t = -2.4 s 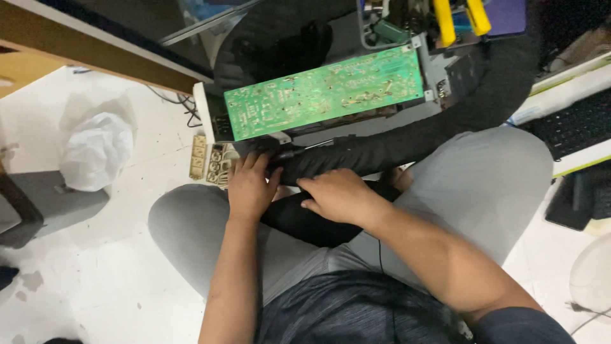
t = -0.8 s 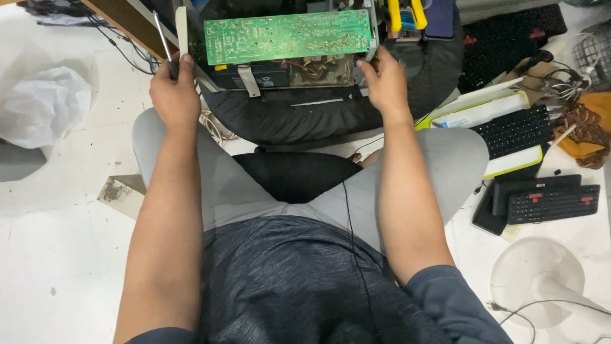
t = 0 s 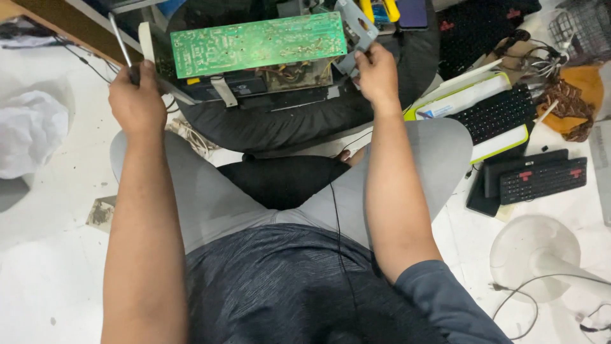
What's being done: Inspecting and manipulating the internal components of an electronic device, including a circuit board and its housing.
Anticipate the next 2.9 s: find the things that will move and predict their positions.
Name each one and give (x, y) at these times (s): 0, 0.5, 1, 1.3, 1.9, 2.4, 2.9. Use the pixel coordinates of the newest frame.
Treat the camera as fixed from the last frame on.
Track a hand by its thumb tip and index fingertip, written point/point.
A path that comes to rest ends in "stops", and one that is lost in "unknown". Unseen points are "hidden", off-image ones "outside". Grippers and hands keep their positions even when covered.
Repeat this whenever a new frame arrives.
open UPS unit with green circuit board: (260, 57) (242, 60) (250, 58) (251, 57) (252, 56) (253, 54) (259, 51)
right hand: (358, 52)/(355, 46) (338, 71)/(353, 58) (354, 51)/(361, 31) (345, 58)/(357, 38) (350, 67)/(363, 43) (338, 75)/(365, 47) (399, 129)/(395, 130)

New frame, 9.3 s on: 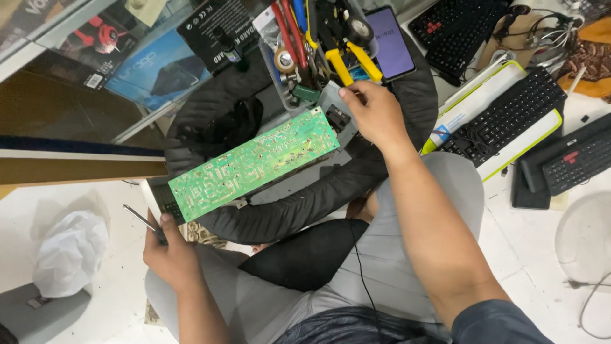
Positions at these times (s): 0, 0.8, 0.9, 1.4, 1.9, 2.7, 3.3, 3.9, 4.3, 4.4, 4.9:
open UPS unit with green circuit board: (254, 167) (254, 169) (251, 172) (252, 174) (243, 174) (252, 168) (259, 163) (254, 166) (259, 163) stops
black-handled screwdriver: (151, 226) (243, 246) (267, 240) (276, 243) (282, 235) (279, 239) (187, 253) (160, 227) (180, 231) (182, 230) (187, 224)
left hand: (163, 217)/(149, 210) (255, 246)/(260, 249) (278, 243)/(280, 249) (285, 247)/(282, 241) (287, 240)/(282, 233) (278, 244)/(283, 239) (196, 249)/(198, 250) (169, 221)/(158, 213) (182, 225)/(177, 220) (186, 222)/(181, 218) (192, 220)/(184, 219)
right hand: (344, 89)/(344, 94) (302, 173)/(299, 132) (290, 187)/(276, 139) (253, 193)/(230, 160) (235, 209)/(205, 155) (234, 202)/(209, 154) (379, 137)/(381, 128) (357, 139)/(373, 122) (342, 158)/(343, 155) (343, 162)/(345, 157) (339, 147)/(342, 126)

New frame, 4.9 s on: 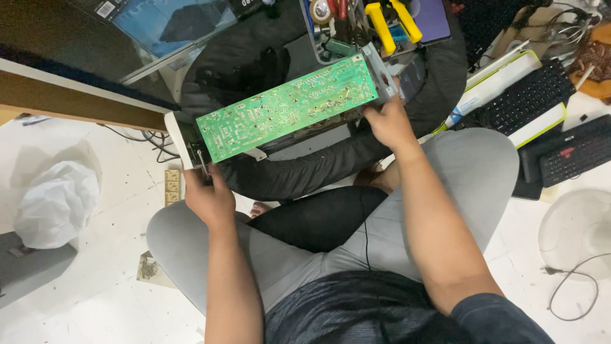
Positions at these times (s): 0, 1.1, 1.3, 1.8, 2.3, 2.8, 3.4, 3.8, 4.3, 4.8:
open UPS unit with green circuit board: (286, 113) (300, 124) (316, 151) (303, 133) (293, 127) (297, 119) (300, 117) stops
black-handled screwdriver: (204, 170) (214, 186) (232, 208) (221, 183) (204, 141) (205, 122) (212, 111) (214, 118) (263, 136) (260, 135)
left hand: (209, 167)/(201, 165) (221, 186)/(218, 201) (237, 208)/(218, 198) (228, 183)/(216, 195) (214, 149)/(201, 158) (211, 141)/(199, 148) (218, 121)/(202, 123) (223, 132)/(209, 131) (271, 152)/(252, 158) (268, 151)/(248, 153)
right hand: (368, 107)/(372, 87) (382, 127)/(383, 128) (393, 147)/(411, 161) (380, 117)/(383, 91) (369, 94)/(378, 58) (370, 92)/(374, 64) (374, 97)/(378, 85) (361, 93)/(382, 78) (364, 82)/(386, 76) (379, 93)/(396, 83)

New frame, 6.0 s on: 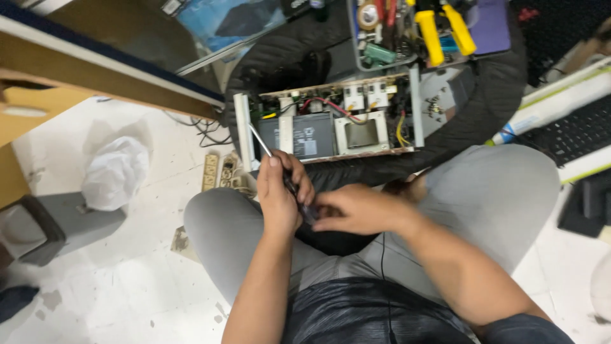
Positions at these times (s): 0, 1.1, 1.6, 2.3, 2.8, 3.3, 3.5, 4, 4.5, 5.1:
open UPS unit with green circuit board: (329, 122) (328, 117) (327, 105) (324, 109) (322, 109) (322, 113) (325, 110) (325, 109) (325, 115) (323, 121)
black-handled screwdriver: (279, 167) (328, 154) (326, 154) (316, 149) (318, 152) (314, 151) (317, 148) (296, 152) (225, 124) (228, 125)
left hand: (273, 158)/(290, 163) (326, 169)/(325, 156) (325, 164)/(325, 156) (317, 160)/(319, 151) (318, 164)/(316, 154) (318, 163)/(315, 150) (319, 161)/(317, 147) (296, 160)/(296, 148) (247, 133)/(233, 136) (253, 133)/(235, 137)
right hand: (316, 217)/(327, 215) (410, 100)/(423, 104) (400, 109)/(425, 96) (374, 148)/(375, 114) (370, 144)/(368, 111) (369, 148)/(362, 117) (369, 146)/(366, 119) (376, 119)/(372, 90) (403, 69)/(404, 57) (394, 76)/(394, 70)

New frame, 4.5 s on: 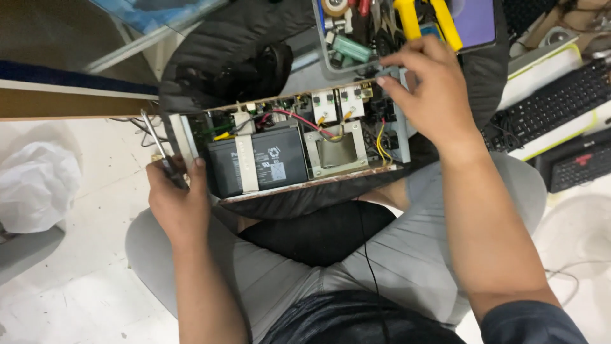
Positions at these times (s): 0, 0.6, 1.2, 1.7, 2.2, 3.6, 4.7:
open UPS unit with green circuit board: (291, 141) (290, 144) (290, 141) (290, 139) (288, 141) (298, 146) (313, 133)
black-handled screwdriver: (163, 154) (168, 152) (169, 150) (167, 152) (169, 149) (371, 169) (359, 168)
left hand: (194, 161)/(177, 165) (203, 159)/(179, 165) (202, 157)/(180, 167) (203, 158)/(179, 166) (209, 156)/(177, 160) (361, 185)/(364, 167) (360, 178)/(352, 178)
right hand: (381, 79)/(382, 63) (370, 82)/(369, 75) (404, 67)/(400, 31) (402, 70)/(422, 16) (390, 107)/(410, 104) (395, 123)/(396, 109) (410, 131)/(410, 124)

